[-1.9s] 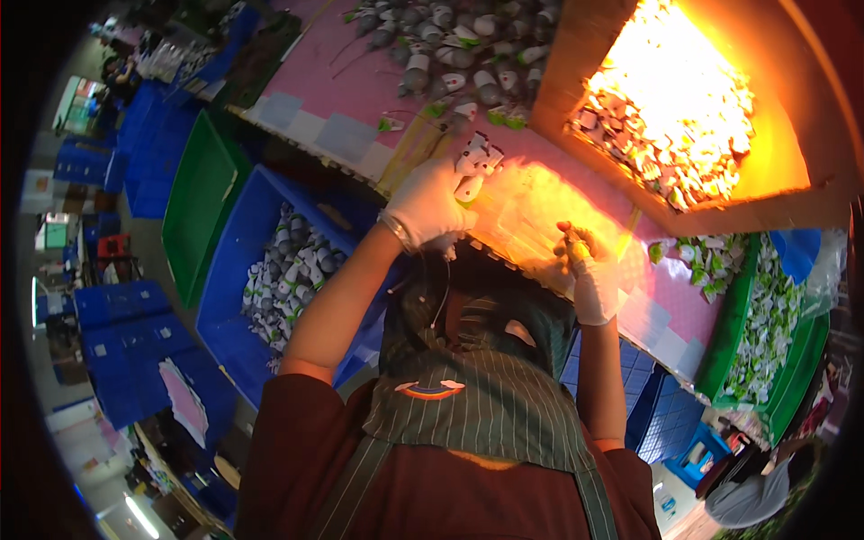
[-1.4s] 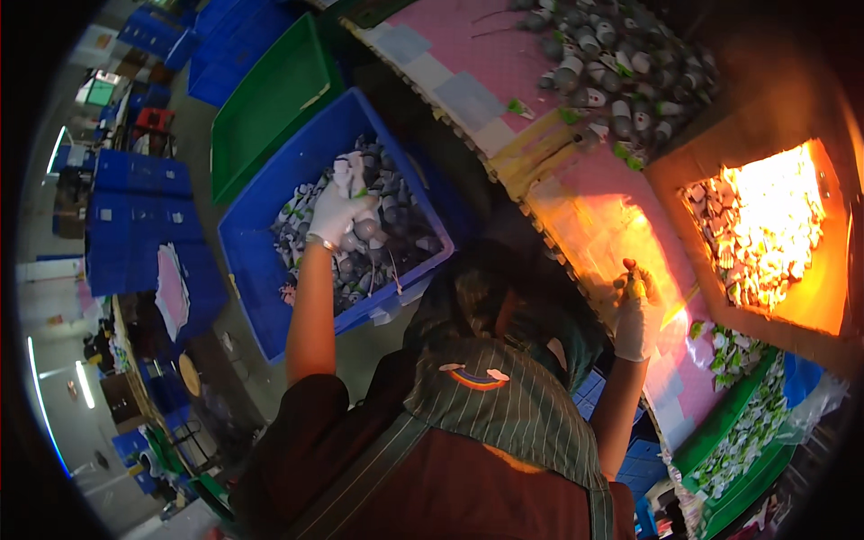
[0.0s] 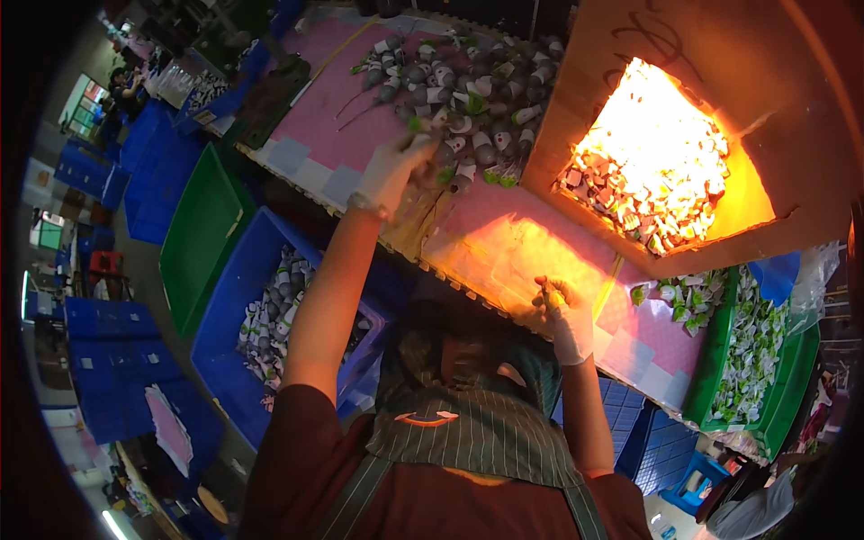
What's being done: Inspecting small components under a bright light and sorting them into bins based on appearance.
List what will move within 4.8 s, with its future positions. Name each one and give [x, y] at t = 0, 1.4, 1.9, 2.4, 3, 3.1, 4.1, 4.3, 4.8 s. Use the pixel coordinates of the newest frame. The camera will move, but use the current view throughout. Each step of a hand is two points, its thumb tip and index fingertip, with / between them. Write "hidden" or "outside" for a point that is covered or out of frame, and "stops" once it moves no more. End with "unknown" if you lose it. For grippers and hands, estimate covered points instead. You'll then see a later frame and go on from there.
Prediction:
small yellow hand tool: [555, 298] [528, 289] [517, 288] [517, 282] hidden hidden hidden [542, 283] [540, 281]
grey toy mouse with thin tail: [421, 148] [483, 286] [484, 284] [491, 281] [491, 281] [494, 281] [495, 283] [500, 287] [516, 284]
small white fabric piece with dark marks: hidden hidden hidden hidden hidden hidden [543, 274] [546, 265] [548, 251]
left hand: [432, 148]/[436, 149] [496, 305]/[495, 283] [492, 293]/[490, 268] [501, 297]/[498, 279] [508, 291]/[507, 274] [513, 290]/[510, 274] [512, 292]/[510, 279] [515, 298]/[511, 285] [526, 299]/[523, 269]
right hand: [545, 284]/[535, 282] [517, 280]/[506, 279] [506, 281]/[505, 279] [511, 274]/[514, 259] [579, 222]/[582, 220] [625, 159]/[630, 161] [531, 283]/[532, 261] [526, 276]/[535, 253] [534, 267]/[533, 255]

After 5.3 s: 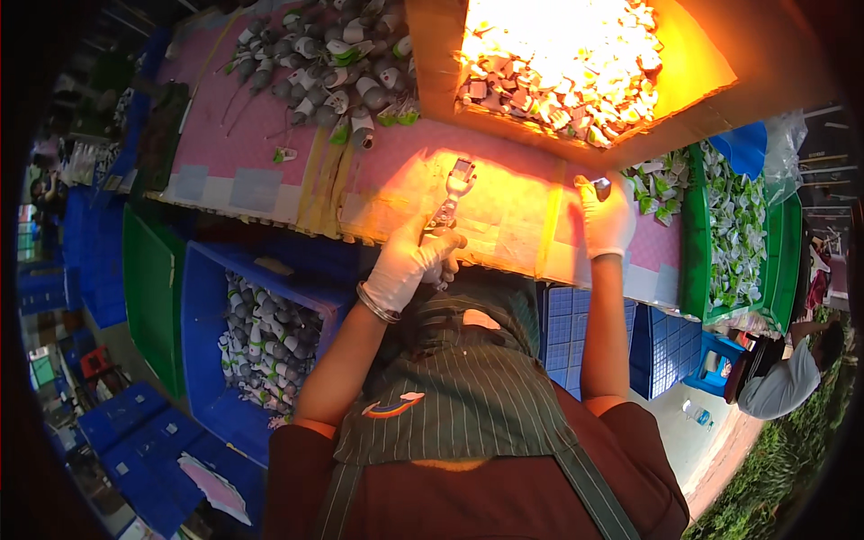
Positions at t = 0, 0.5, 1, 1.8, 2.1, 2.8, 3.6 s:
small yellow hand tool: [499, 220] [517, 226] hidden hidden hidden [465, 239] [454, 241]
grey toy mouse with thin tail: [440, 227] [437, 223] [423, 225] [418, 219] [416, 220] [417, 226] [438, 241]
small white fabric piece with dark marks: [460, 177] [454, 169] [433, 169] [414, 158] [412, 155] [425, 162] [470, 199]
small green and white fabric piece: [601, 186] [502, 210] [480, 215] [444, 225] [446, 218] [452, 219] [445, 225]
left hand: [456, 234]/[453, 230] [456, 234]/[449, 212] [440, 237]/[435, 217] [438, 220]/[433, 209] [441, 219]/[436, 209] [441, 237]/[432, 213] [463, 257]/[454, 224]
right hand: [580, 185]/[599, 178] [498, 207]/[502, 198] [458, 230]/[454, 211] [454, 224]/[448, 207] [462, 212]/[455, 197] [447, 239]/[448, 223] [439, 242]/[449, 229]

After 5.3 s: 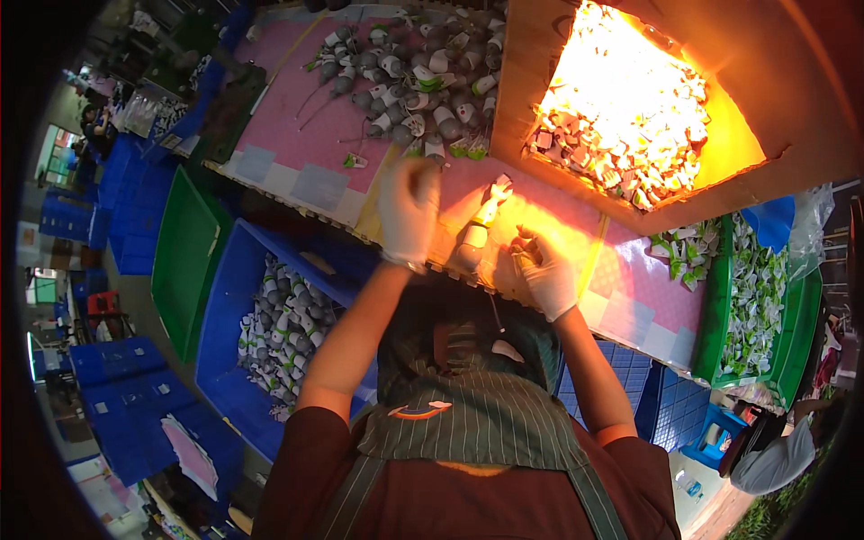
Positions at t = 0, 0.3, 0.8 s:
grey toy mouse with thin tail: [433, 148] [437, 146] [474, 241]
left hand: [450, 185]/[443, 171] [451, 158]/[425, 155] [493, 254]/[491, 239]
right hand: [518, 250]/[520, 229] [506, 255]/[506, 238] [517, 235]/[497, 226]

